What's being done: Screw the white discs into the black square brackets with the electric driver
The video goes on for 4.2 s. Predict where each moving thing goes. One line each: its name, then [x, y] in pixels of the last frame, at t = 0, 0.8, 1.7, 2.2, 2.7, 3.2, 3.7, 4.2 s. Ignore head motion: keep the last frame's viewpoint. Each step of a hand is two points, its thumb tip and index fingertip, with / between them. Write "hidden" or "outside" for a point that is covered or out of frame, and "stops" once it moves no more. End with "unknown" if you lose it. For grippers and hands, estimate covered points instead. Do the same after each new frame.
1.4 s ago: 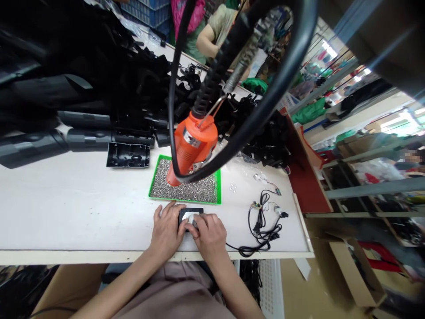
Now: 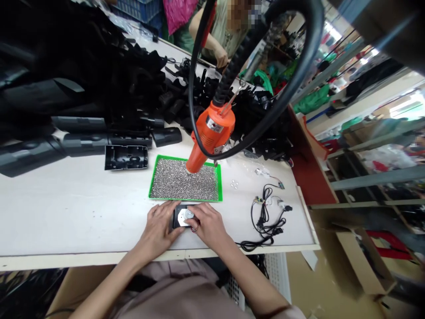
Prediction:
orange electric screwdriver: [212, 133] [212, 133] [212, 133] [197, 149] [208, 152] [246, 195] [263, 201] [249, 203]
left hand: [181, 224]/[179, 202] [184, 219]/[180, 202] [184, 220]/[181, 203] [180, 186]/[179, 179] [182, 181]/[184, 180] [185, 225]/[188, 224] [183, 217]/[183, 200] [186, 178]/[185, 179]
right hand: [184, 220]/[185, 209] [191, 233]/[189, 235] [193, 219]/[185, 216] [201, 176]/[195, 154] [191, 196]/[181, 169] [229, 219]/[209, 182] [241, 227]/[224, 186] [231, 214]/[224, 186]

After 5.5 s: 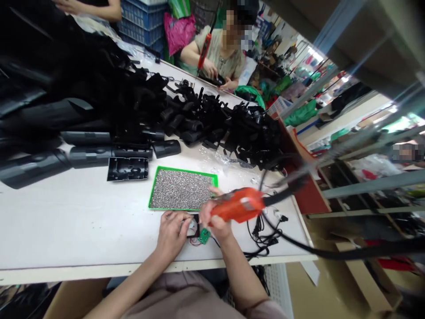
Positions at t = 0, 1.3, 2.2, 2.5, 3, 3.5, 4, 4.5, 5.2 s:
orange electric screwdriver: hidden [260, 215] [230, 210] [224, 217] [239, 205] [264, 192] [260, 209] [237, 220] [241, 224]
black square bracket: [193, 225] [184, 224] [189, 226] [188, 225] [192, 227] [184, 225] stops
left hand: [187, 219]/[190, 221] [188, 225]/[187, 240] [187, 228]/[190, 217] [186, 227]/[190, 218] [189, 229]/[195, 219] [185, 188]/[182, 188] [176, 197]/[182, 197] [174, 220]/[177, 223] [177, 222]/[181, 223]

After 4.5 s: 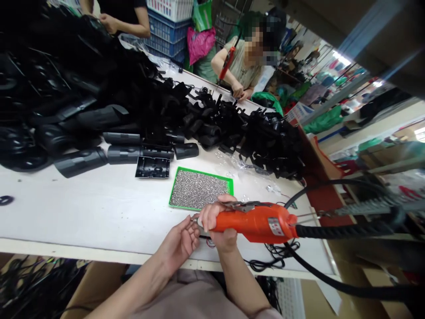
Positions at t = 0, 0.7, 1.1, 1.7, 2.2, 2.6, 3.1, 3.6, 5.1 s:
orange electric screwdriver: [256, 222] [261, 227] [263, 224] [272, 217] [236, 212] [249, 204] [269, 193] [272, 204] [243, 216]
left hand: [192, 217]/[195, 220] [194, 220]/[199, 221] [197, 221]/[200, 227] [194, 223]/[199, 227] [192, 237]/[203, 232] [192, 240]/[204, 234] [195, 202]/[195, 199] [198, 189]/[198, 188] [193, 236]/[202, 232]
right hand: [232, 235]/[219, 203] [238, 240]/[227, 206] [243, 239]/[230, 206] [253, 229]/[239, 201] [212, 223]/[209, 217] unknown

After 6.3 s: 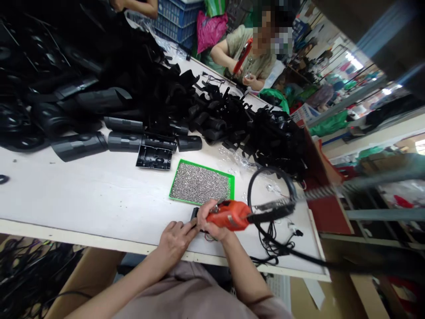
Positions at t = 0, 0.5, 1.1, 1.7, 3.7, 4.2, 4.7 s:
white disc module with green board and cord: hidden [210, 223] [241, 225] [254, 239] hidden hidden hidden
black square bracket: [196, 215] [203, 220] [209, 224] [220, 225] stops
clear plastic lens: hidden [247, 194] [247, 194] [247, 194] [245, 194] [231, 224] [205, 256]
left hand: [187, 230]/[199, 226] [197, 230]/[197, 206] [210, 226]/[211, 208] [233, 233]/[234, 227] unknown

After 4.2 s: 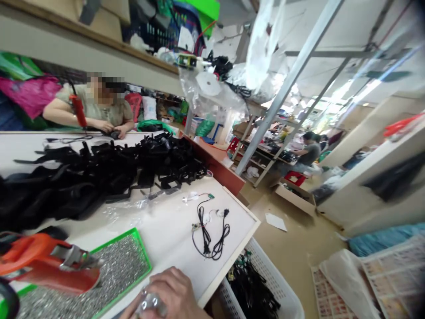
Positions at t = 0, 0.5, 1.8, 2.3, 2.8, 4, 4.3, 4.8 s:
clear plastic lens: [149, 304] outside hidden outside stops
white disc module with green board and cord: [217, 213] [217, 213] [217, 213] [210, 228] [209, 238] [168, 313] [182, 304] outside
black power cord with green board: [210, 236] [210, 236] [210, 236] [202, 254] [193, 244] [189, 277] stops
right hand: outside/[139, 301] outside [204, 231]/[208, 230] [202, 258]/[197, 251] [204, 243]/[201, 241] [160, 270]/[165, 258] [172, 275]/[170, 278] outside

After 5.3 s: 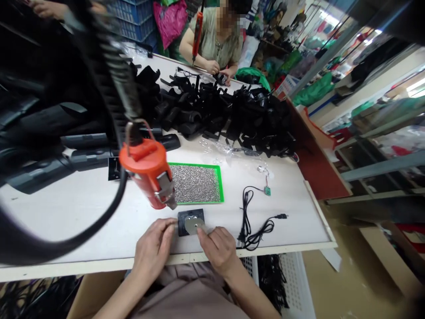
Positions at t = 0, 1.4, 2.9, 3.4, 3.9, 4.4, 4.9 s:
left hand: [178, 228]/[178, 225] [191, 218]/[188, 209] [188, 218]/[187, 206] [190, 231]/[194, 215] [183, 226]/[195, 215] [182, 228]/[194, 221] [187, 230]/[184, 206]
right hand: [202, 237]/[194, 233] [200, 234]/[204, 227] [198, 237]/[197, 239] [203, 233]/[198, 234] [199, 239]/[201, 225] [201, 237]/[196, 231] [201, 228]/[196, 224]

